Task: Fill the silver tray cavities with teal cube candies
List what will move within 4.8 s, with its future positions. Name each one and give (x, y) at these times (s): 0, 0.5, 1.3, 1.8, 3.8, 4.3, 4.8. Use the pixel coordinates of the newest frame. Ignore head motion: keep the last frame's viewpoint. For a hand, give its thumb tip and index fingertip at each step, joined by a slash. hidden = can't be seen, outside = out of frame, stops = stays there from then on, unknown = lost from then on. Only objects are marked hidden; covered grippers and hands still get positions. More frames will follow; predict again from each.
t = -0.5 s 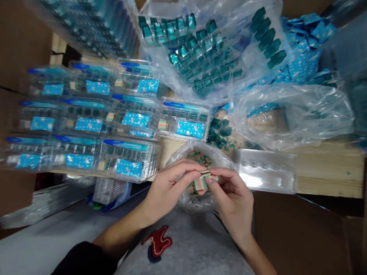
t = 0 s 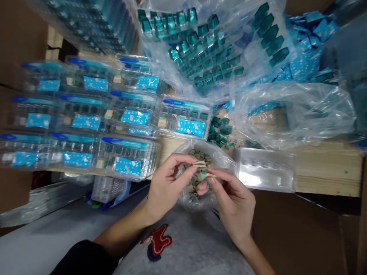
small stack of tan and green pieces: (200, 165) (196, 165) (173, 155) (181, 171) (39, 116) (45, 118) (54, 121)
small tan and green piece: hidden (208, 172) hidden hidden hidden (207, 175) (227, 176)
left hand: (195, 167)/(198, 163) (192, 166)/(197, 165) (172, 154)/(173, 150) (179, 169)/(185, 167) (46, 113)/(49, 118) (60, 118)/(56, 116) (195, 178)/(204, 177)
right hand: (208, 177)/(208, 171) (207, 178)/(204, 166) (199, 170)/(189, 165) (202, 172)/(192, 165) unknown

